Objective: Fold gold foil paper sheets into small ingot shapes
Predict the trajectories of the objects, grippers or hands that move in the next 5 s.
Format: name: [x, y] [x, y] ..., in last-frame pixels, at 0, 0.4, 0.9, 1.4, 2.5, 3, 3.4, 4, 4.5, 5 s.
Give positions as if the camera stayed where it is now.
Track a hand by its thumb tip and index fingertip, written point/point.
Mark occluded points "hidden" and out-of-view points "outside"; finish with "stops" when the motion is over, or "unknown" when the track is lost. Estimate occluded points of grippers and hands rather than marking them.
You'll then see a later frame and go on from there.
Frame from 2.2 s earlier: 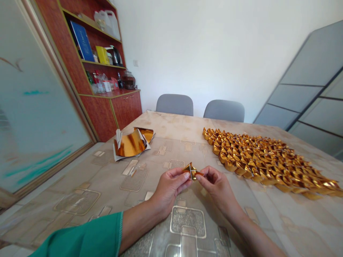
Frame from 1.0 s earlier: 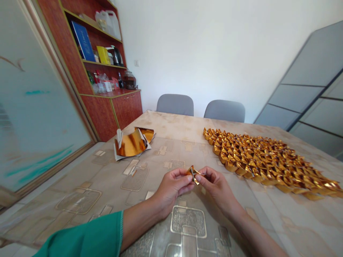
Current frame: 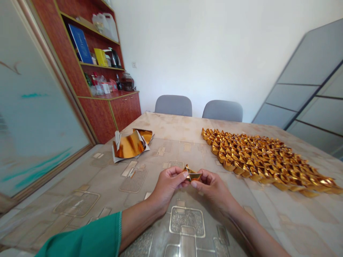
folded gold foil ingot: [192, 175] [191, 176] [189, 176] [193, 173] [195, 184] [194, 171] [193, 173] [194, 172] [195, 172] [189, 169]
left hand: [191, 173]/[187, 176] [192, 174]/[188, 175] [190, 172]/[187, 174] [191, 172]/[190, 173] [197, 185]/[191, 184] [194, 176]/[191, 174] [193, 176]/[189, 176] [194, 173]/[192, 175] [193, 173]/[193, 173] [190, 171]/[189, 168]
right hand: [192, 180]/[196, 186] [192, 180]/[196, 186] [195, 174]/[198, 185] [192, 178]/[196, 185] [196, 174]/[196, 181] [197, 173]/[198, 178] [196, 173]/[198, 178] [197, 175]/[194, 175] [197, 175]/[194, 176] [193, 175]/[195, 168]

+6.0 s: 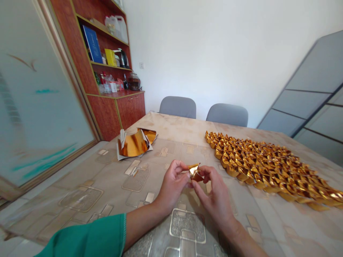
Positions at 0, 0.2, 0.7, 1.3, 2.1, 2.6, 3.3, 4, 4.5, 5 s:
folded gold foil ingot: [195, 173] [195, 172] [196, 176] [202, 191] [202, 199] [201, 199] [197, 191] [196, 190] [195, 187] [194, 189]
left hand: [193, 172]/[187, 171] [193, 174]/[187, 173] [196, 175]/[193, 176] [201, 186]/[199, 189] [197, 189]/[195, 190] [195, 188]/[193, 186] [196, 188]/[195, 177] [194, 182]/[191, 177] [196, 183]/[192, 176] [196, 186]/[191, 176]
right hand: [194, 181]/[196, 173] [196, 179]/[199, 173] [208, 172]/[202, 173] [204, 181]/[203, 192] [208, 187]/[205, 192] [208, 189]/[205, 193] [204, 186]/[203, 189] [202, 185]/[197, 182] [199, 183]/[194, 182] [198, 184]/[195, 182]

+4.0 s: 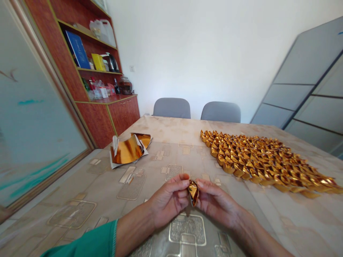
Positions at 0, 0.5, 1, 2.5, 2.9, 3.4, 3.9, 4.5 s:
folded gold foil ingot: [193, 192] [192, 189] [191, 190] [192, 186] [191, 188] [193, 182] [193, 176] [197, 184]
right hand: [198, 186]/[194, 183] [196, 184]/[191, 183] [195, 185]/[192, 183] [197, 182]/[196, 183] [196, 184]/[195, 185] [198, 179]/[197, 179] [198, 184]/[195, 179] [190, 194]/[191, 185]

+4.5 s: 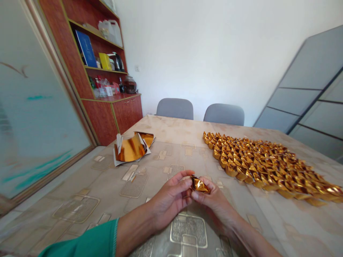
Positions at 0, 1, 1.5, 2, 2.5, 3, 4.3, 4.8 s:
folded gold foil ingot: [200, 186] [199, 188] [196, 189] [198, 190] [195, 189] [191, 191] [194, 186] [199, 194]
left hand: [192, 181]/[191, 175] [192, 184]/[193, 176] [193, 184]/[194, 176] [195, 184]/[196, 177] [195, 189]/[195, 175] [196, 190]/[194, 180] [192, 188]/[192, 177] [198, 196]/[195, 184]
right hand: [192, 195]/[193, 187] [205, 186]/[199, 188] [202, 185]/[198, 187] [201, 186]/[196, 186] [202, 188]/[199, 189] [198, 190]/[196, 191] [201, 186]/[196, 187] [196, 188]/[194, 194]

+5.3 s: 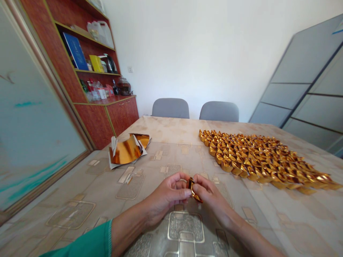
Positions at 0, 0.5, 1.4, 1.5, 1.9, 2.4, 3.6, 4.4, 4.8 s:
folded gold foil ingot: [193, 190] [193, 189] [193, 186] [192, 187] [187, 177] [189, 178] outside hidden hidden
left hand: [194, 193]/[191, 182] [191, 190]/[190, 179] [192, 190]/[190, 179] [191, 187]/[189, 177] [188, 182]/[181, 174] [190, 183]/[186, 175] [181, 175]/[180, 169] [163, 157]/[164, 156] [126, 146]/[128, 143]
right hand: [189, 184]/[193, 193] [190, 191]/[188, 190] [188, 192]/[188, 189] [191, 186]/[189, 188] [195, 183]/[193, 179] [192, 188]/[191, 185] outside unknown

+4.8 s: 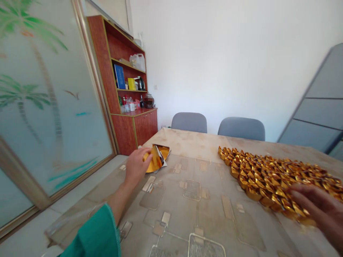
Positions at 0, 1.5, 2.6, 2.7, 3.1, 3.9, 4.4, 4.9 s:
gold foil paper sheet: [153, 160] [154, 160] [210, 205] [210, 203] [209, 190] [217, 222] [216, 215] [215, 215]
left hand: [152, 156]/[153, 153] [151, 157]/[150, 159] [197, 207]/[202, 211] [197, 207]/[203, 212] [203, 202]/[195, 171] [201, 223]/[202, 227] [202, 206]/[206, 195] [202, 204]/[202, 204]
right hand: [272, 186]/[271, 185] [221, 193]/[221, 194] [217, 206]/[211, 178] [214, 200]/[211, 183] [219, 184]/[219, 186] [233, 247]/[226, 241] [227, 216]/[231, 226] [226, 211]/[231, 220]

